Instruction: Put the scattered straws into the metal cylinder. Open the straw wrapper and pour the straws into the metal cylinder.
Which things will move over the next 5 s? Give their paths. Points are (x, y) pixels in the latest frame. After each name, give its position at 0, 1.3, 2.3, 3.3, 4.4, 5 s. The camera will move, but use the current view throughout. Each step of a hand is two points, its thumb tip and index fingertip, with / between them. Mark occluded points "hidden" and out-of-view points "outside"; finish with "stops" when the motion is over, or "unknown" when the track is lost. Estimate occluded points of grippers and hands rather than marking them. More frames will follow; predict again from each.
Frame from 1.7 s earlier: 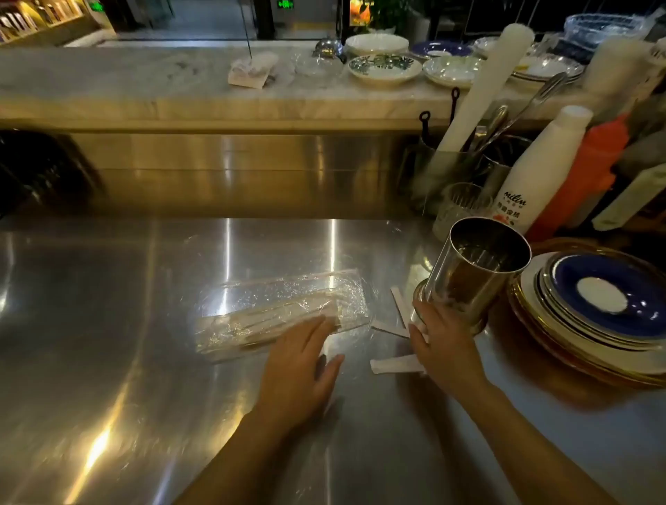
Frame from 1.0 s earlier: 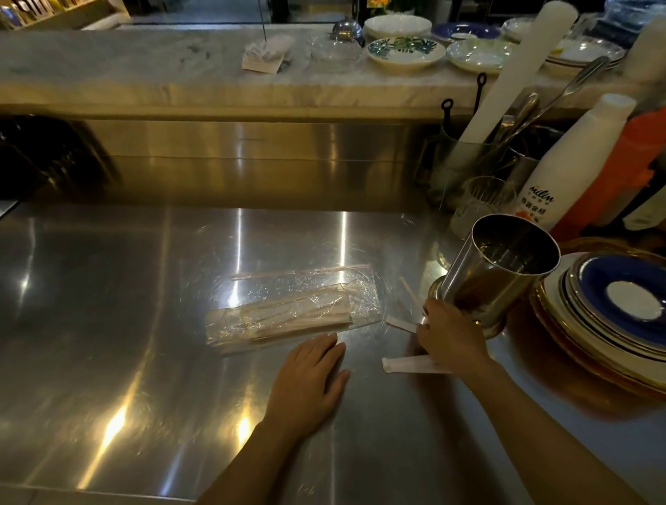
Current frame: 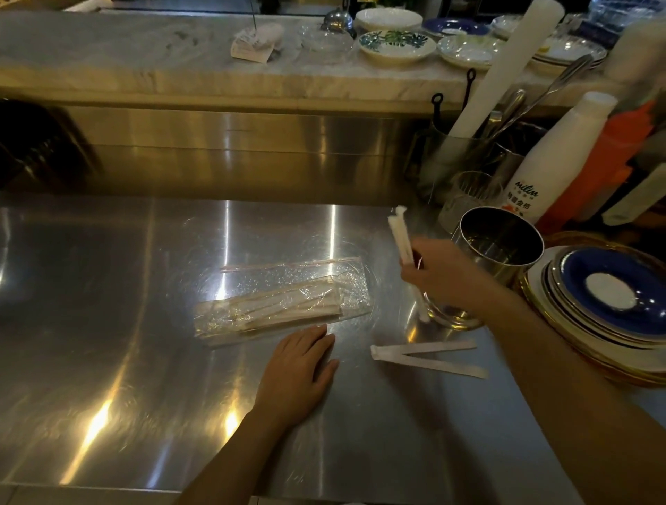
second pair of paper-wrapped straws: (427, 356) (427, 356) (436, 290) hidden hidden hidden
clear plastic straw wrapper: (282, 301) (282, 301) (282, 301) (282, 301) (291, 286) (298, 305)
bundle of paper-wrapped straws: (271, 309) (271, 309) (271, 309) (271, 309) (296, 296) (300, 328)
left hand: (335, 359)/(333, 337) (336, 359)/(333, 337) (335, 359)/(333, 337) (336, 359)/(335, 337) (276, 316)/(279, 299) (281, 329)/(271, 287)
right hand: (395, 268)/(402, 269) (473, 191)/(470, 185) (411, 261)/(410, 253) (474, 219)/(472, 200) (331, 310)/(320, 293) (317, 344)/(320, 301)

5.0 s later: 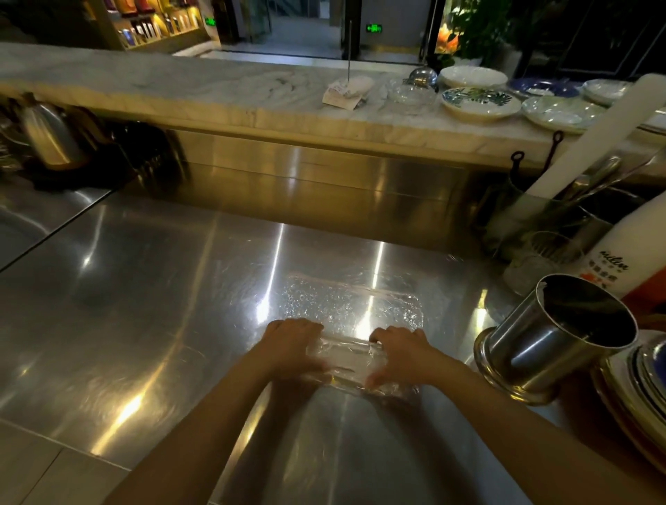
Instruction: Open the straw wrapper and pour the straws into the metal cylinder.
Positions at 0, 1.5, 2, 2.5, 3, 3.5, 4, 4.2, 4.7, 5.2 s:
clear plastic straw wrapper: (349, 338) (332, 341) (331, 351) (315, 366) (310, 324) (326, 266) (344, 299) (344, 296) (381, 291) (386, 288)
bundle of paper-wrapped straws: (347, 362) (340, 401) (359, 414) (347, 419) (358, 421) (413, 350) (461, 351) (450, 344) (477, 336) (450, 331)
left hand: (328, 360)/(324, 316) (323, 432)/(315, 408) (332, 435)/(324, 412) (342, 340)/(359, 311) (396, 274)/(395, 275) (370, 198)/(369, 204) (319, 226)/(318, 228) (315, 224)/(313, 224) (303, 220)/(304, 220) (298, 210)/(303, 214)
right hand: (361, 383)/(369, 338) (379, 419)/(384, 401) (383, 338)/(401, 329) (367, 317)/(360, 318) (398, 320)/(399, 318) (476, 310)/(471, 302) (509, 277)/(515, 268) (502, 294)/(499, 289) (545, 267)/(547, 272) (554, 266)/(551, 268)

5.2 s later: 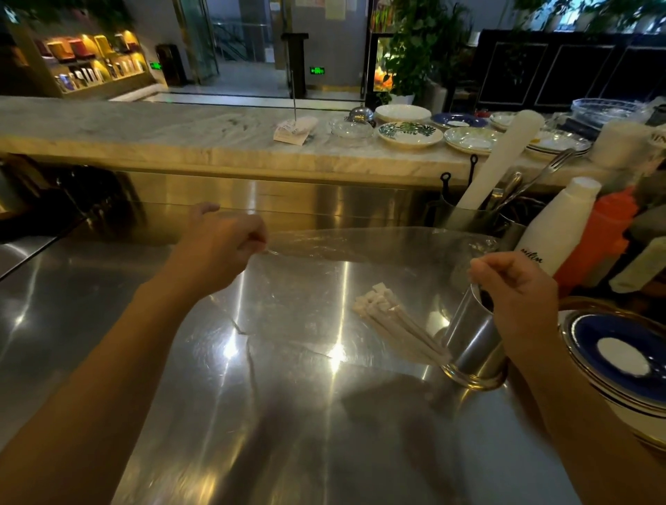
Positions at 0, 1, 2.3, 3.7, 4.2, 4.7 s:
clear plastic straw wrapper: (343, 297) (347, 309) (345, 310) (521, 136) outside outside
bundle of paper-wrapped straws: (401, 327) (384, 346) (359, 355) (509, 251) outside outside
left hand: (259, 237)/(263, 239) (312, 275)/(306, 234) (371, 267)/(369, 239) outside outside outside
right hand: (475, 262)/(473, 264) (463, 295)/(463, 296) (470, 301)/(468, 297) (632, 292)/(626, 284) outside outside

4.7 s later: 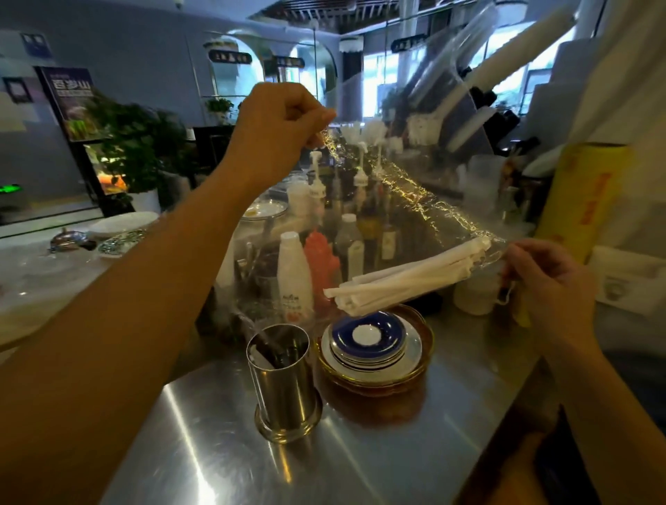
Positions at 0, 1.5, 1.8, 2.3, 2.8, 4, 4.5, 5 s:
clear plastic straw wrapper: (369, 208) (299, 224) (300, 220) (304, 225) (297, 228) (242, 216) (231, 229) (222, 211)
bundle of paper-wrapped straws: (408, 278) (326, 312) (324, 316) (325, 315) (326, 313) (291, 319) (272, 347) (277, 345)
left hand: (329, 106)/(325, 120) (239, 177)/(242, 190) (243, 178)/(245, 187) (234, 180)/(238, 195) (214, 225)/(218, 229) (148, 230)/(150, 236) (139, 253)/(143, 258) (125, 230)/(138, 240)
right hand: (514, 247)/(505, 242) (430, 224)/(427, 213) (433, 224)/(430, 214) (384, 275)/(373, 269) (380, 265)/(372, 266) (333, 209)/(330, 212) (322, 232)/(319, 232) (316, 213)/(312, 224)

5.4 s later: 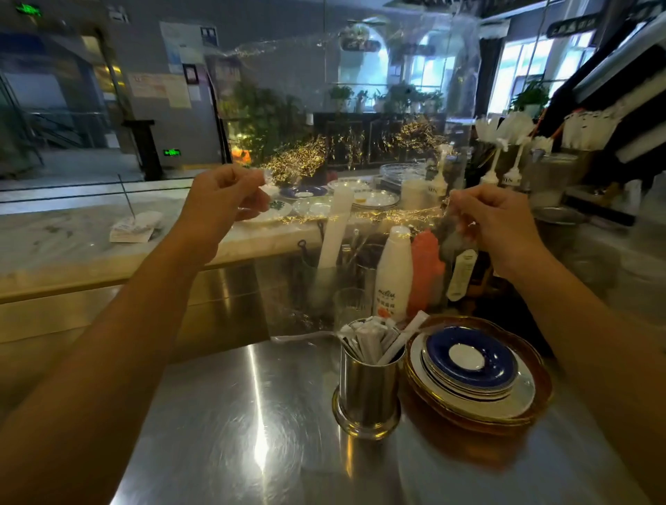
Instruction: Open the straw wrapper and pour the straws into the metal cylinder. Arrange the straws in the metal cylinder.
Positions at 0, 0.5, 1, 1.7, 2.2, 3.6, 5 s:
clear plastic straw wrapper: (356, 193) (326, 232) (239, 426) outside (244, 504) stops
left hand: (261, 171)/(268, 181) (221, 180)/(226, 189) (135, 371)/(132, 366) outside (183, 449)/(174, 431) (374, 372)/(374, 337) (162, 492)/(142, 473)
right hand: (453, 189)/(447, 204) (430, 193)/(424, 208) (317, 319)/(319, 336) (293, 430)/(292, 442) (295, 420)/(297, 414) (371, 345)/(367, 343) (286, 421)/(287, 414)

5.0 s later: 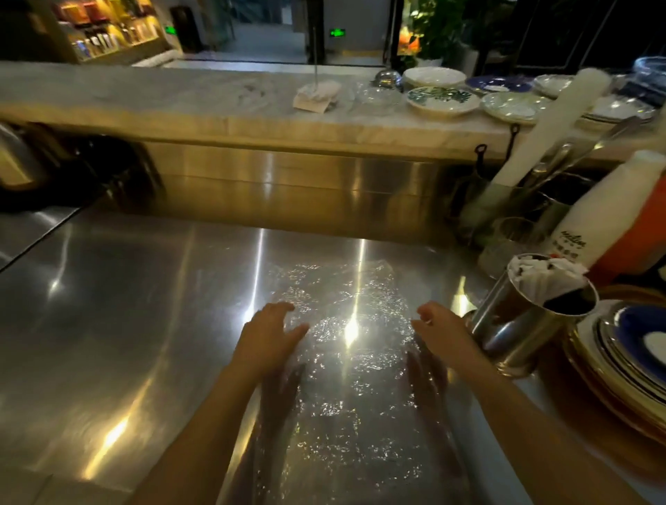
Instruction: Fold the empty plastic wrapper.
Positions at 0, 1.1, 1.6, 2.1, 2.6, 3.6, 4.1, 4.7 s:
clear plastic straw wrapper: (349, 375) (342, 361) (349, 346) (346, 395) (337, 354) (356, 301) (347, 323) (350, 374)
left hand: (306, 324)/(294, 305) (281, 359)/(281, 358) (262, 342)/(275, 341) (242, 316)/(249, 316) (267, 328)/(274, 321) (320, 309)/(316, 300) (302, 311)/(301, 305) (292, 328)/(304, 323)
right hand: (412, 320)/(413, 314) (402, 352)/(396, 347) (426, 341)/(414, 335) (425, 338)/(411, 336) (415, 325)/(413, 309) (398, 296)/(392, 289) (401, 314)/(393, 309) (413, 326)/(401, 314)

